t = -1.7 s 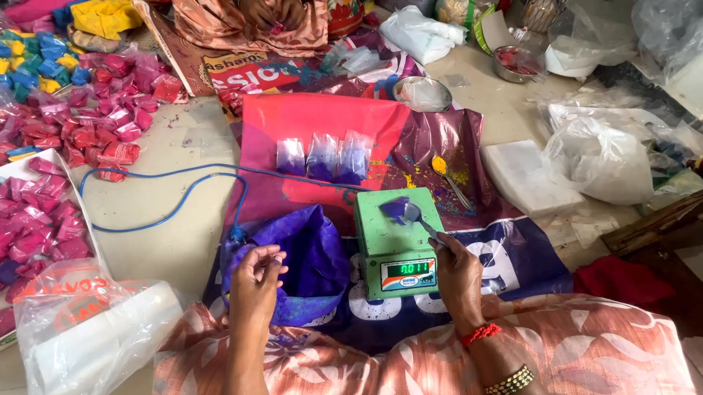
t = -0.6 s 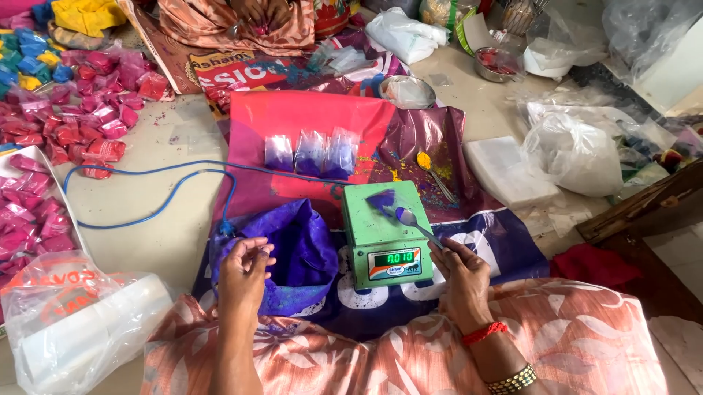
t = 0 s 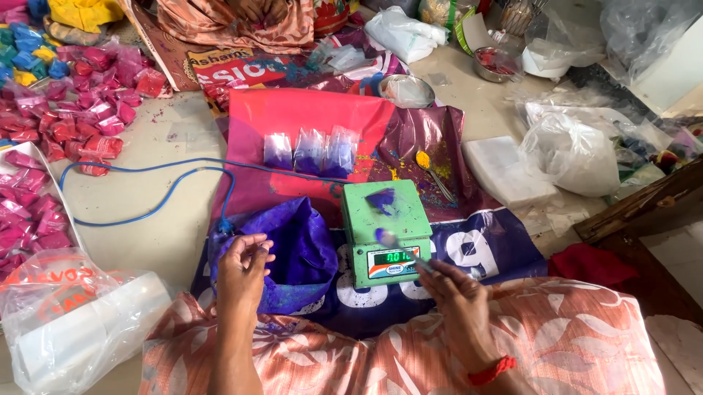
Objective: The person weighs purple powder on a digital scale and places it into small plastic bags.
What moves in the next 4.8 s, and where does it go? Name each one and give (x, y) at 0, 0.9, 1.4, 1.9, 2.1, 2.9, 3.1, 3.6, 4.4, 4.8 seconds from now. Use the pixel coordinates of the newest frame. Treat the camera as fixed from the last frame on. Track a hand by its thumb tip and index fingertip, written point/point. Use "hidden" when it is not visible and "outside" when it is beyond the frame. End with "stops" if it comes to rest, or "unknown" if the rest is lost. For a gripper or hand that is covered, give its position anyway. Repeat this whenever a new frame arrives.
metal spoon with purple powder: (402, 249) (251, 275) stops
small clear pouch of purple powder: (382, 201) (382, 201) (392, 198) (358, 209) (348, 186) (327, 163) (330, 160) (327, 164) (341, 157) (341, 157)
left hand: (267, 244)/(267, 238) (275, 245)/(275, 238) (287, 248)/(286, 241) (303, 249)/(300, 244) (308, 251)/(304, 245) (311, 261)/(307, 249) (309, 262)/(306, 249) (312, 263)/(307, 250) stops
right hand: (440, 274)/(434, 261) (404, 213)/(407, 213) (394, 190)/(392, 190) (372, 197)/(369, 193) (360, 178)/(357, 174) (330, 155)/(327, 155) (336, 154)/(334, 154) (329, 154)/(328, 151) (326, 189)/(319, 190) (349, 157)/(348, 156)

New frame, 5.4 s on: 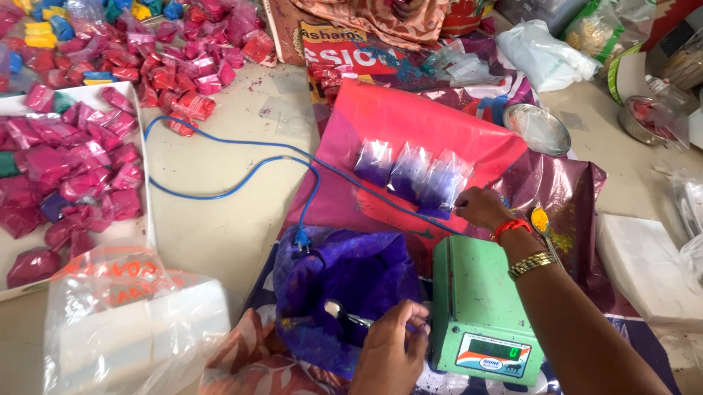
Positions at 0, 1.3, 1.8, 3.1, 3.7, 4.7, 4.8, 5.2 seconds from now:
large purple powder bag: (346, 296) (346, 296) (346, 296) (346, 296) (390, 295) (376, 281) stops
blue power cord with plug: (254, 170) (254, 170) (265, 167) (272, 166) stops
left hand: (424, 330)/(422, 314) (302, 259)/(303, 248) (304, 256)/(303, 246) (320, 266)/(315, 255) (354, 229)/(343, 220) (333, 239)/(329, 237) (338, 237)/(332, 233) (328, 242)/(322, 237)
right hand: (455, 214)/(457, 208) (404, 314)/(397, 302) (304, 226)/(305, 210) (391, 299)/(388, 295) (409, 305)/(389, 285) (411, 298)/(431, 287) (412, 301)/(432, 291) (421, 278)/(433, 259)

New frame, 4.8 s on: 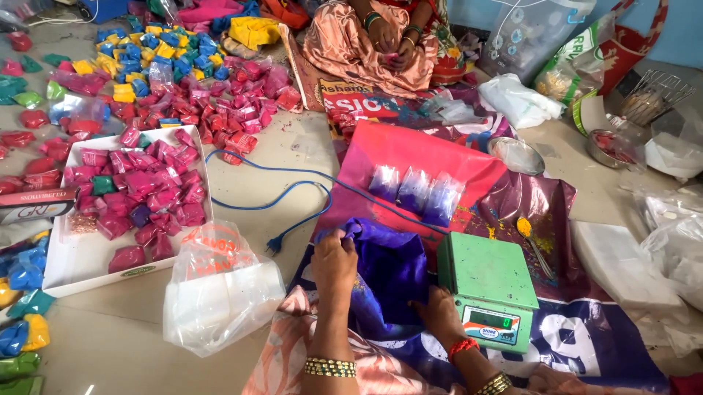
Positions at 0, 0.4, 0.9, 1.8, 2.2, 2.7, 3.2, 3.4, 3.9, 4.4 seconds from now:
large purple powder bag: (381, 276) (381, 271) (373, 240) (392, 267) (393, 252) (404, 283) (408, 287) (406, 281) (394, 271) (393, 292)
left hand: (348, 238)/(343, 236) (340, 243)/(335, 240) (327, 235)/(322, 231) (349, 235)/(345, 231) (348, 221)/(344, 219) (407, 263)/(404, 256) (419, 271)/(417, 265) (388, 243)/(383, 240) (352, 233)/(339, 228) (336, 247)/(330, 234)
right hand: (412, 302)/(429, 293) (418, 277)/(428, 261) (411, 206)/(412, 184) (392, 225)/(393, 203) (396, 207)/(392, 201) (427, 237)/(424, 227) (438, 243)/(433, 232) (429, 236)/(427, 227) (399, 216)/(396, 213) (424, 239)/(421, 232)

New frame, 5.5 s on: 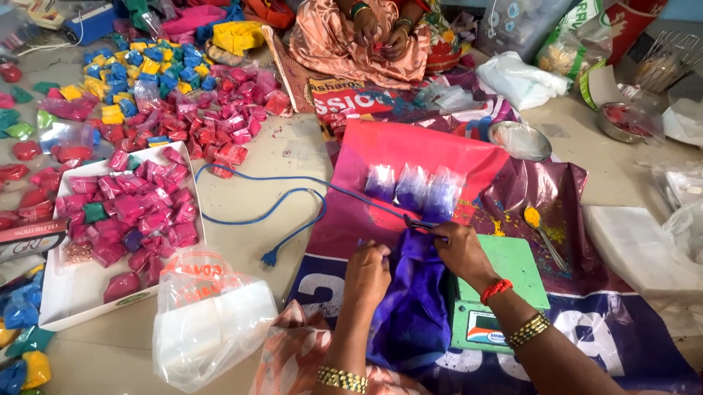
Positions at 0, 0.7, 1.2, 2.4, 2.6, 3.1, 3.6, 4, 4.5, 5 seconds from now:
metal spoon with purple powder: (418, 225) (422, 223) (389, 209) hidden hidden hidden hidden hidden hidden (378, 281)
large purple powder bag: (410, 298) (404, 294) (391, 285) (370, 270) (368, 261) (369, 262) (375, 278) (372, 272) (366, 276) (367, 274)
left hand: (384, 259)/(386, 253) (362, 246)/(360, 242) (324, 243)/(324, 240) (305, 244)/(304, 242) (293, 237)/(292, 235) (291, 239)/(291, 237) (311, 248)/(304, 241) (328, 257)/(319, 239) (327, 260)/(312, 233) (331, 265)/(321, 242)
right hand: (439, 239)/(432, 229) (439, 236)/(435, 228) (401, 216)/(398, 211) (419, 254)/(416, 237) (421, 235)/(417, 218) (425, 232)/(418, 215) (429, 249)/(428, 235) (416, 285)/(412, 267) (414, 297)/(405, 275) (412, 325)/(394, 297)

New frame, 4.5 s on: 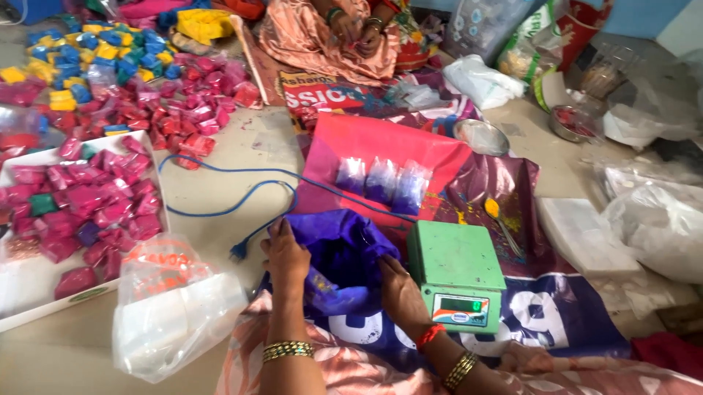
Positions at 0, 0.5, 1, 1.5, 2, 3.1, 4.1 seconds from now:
metal spoon with purple powder: hidden (353, 265) (381, 275) (368, 267) stops
large purple powder bag: (341, 261) (337, 260) (347, 257) (326, 260) stops
left hand: (301, 246)/(286, 220) (305, 252)/(295, 230) (310, 240)/(303, 223) (185, 277)/(189, 276) (201, 292)/(188, 276) (182, 285)/(175, 282) (377, 306)/(370, 300)
right hand: (387, 278)/(379, 258) (386, 304)/(369, 277) (405, 293)/(396, 281) (400, 301)/(380, 274) (433, 341)/(419, 329) (430, 344)/(418, 335) (435, 319)/(427, 316)

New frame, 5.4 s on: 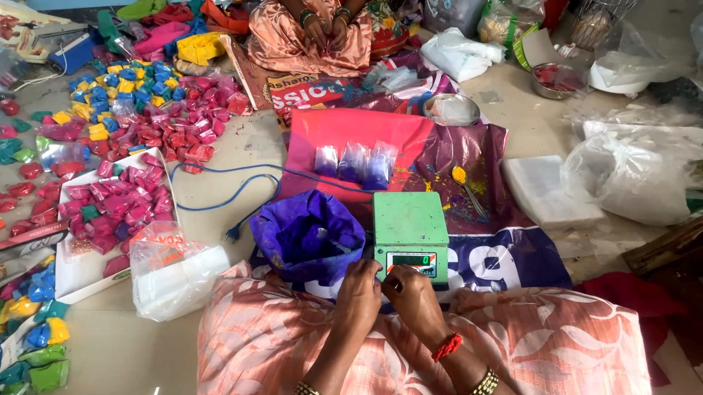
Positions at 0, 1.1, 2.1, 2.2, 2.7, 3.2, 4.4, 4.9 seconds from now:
small empty clear pouch: (381, 278) hidden (309, 231) (305, 228) (261, 222) (260, 222) (265, 222) (266, 222)
left hand: (374, 283)/(378, 270) (379, 291)/(384, 275) (320, 254)/(299, 216) (315, 251)/(298, 215) (281, 227)/(257, 212) (279, 228)/(255, 213) (283, 232)/(260, 216) (284, 234)/(261, 216)
right hand: (387, 286)/(389, 280) (390, 295)/(386, 287) (303, 239)/(306, 246) (300, 238)/(304, 245) (324, 251)/(327, 244) (324, 236)/(321, 230) (344, 231)/(340, 228) (344, 230)/(340, 227)

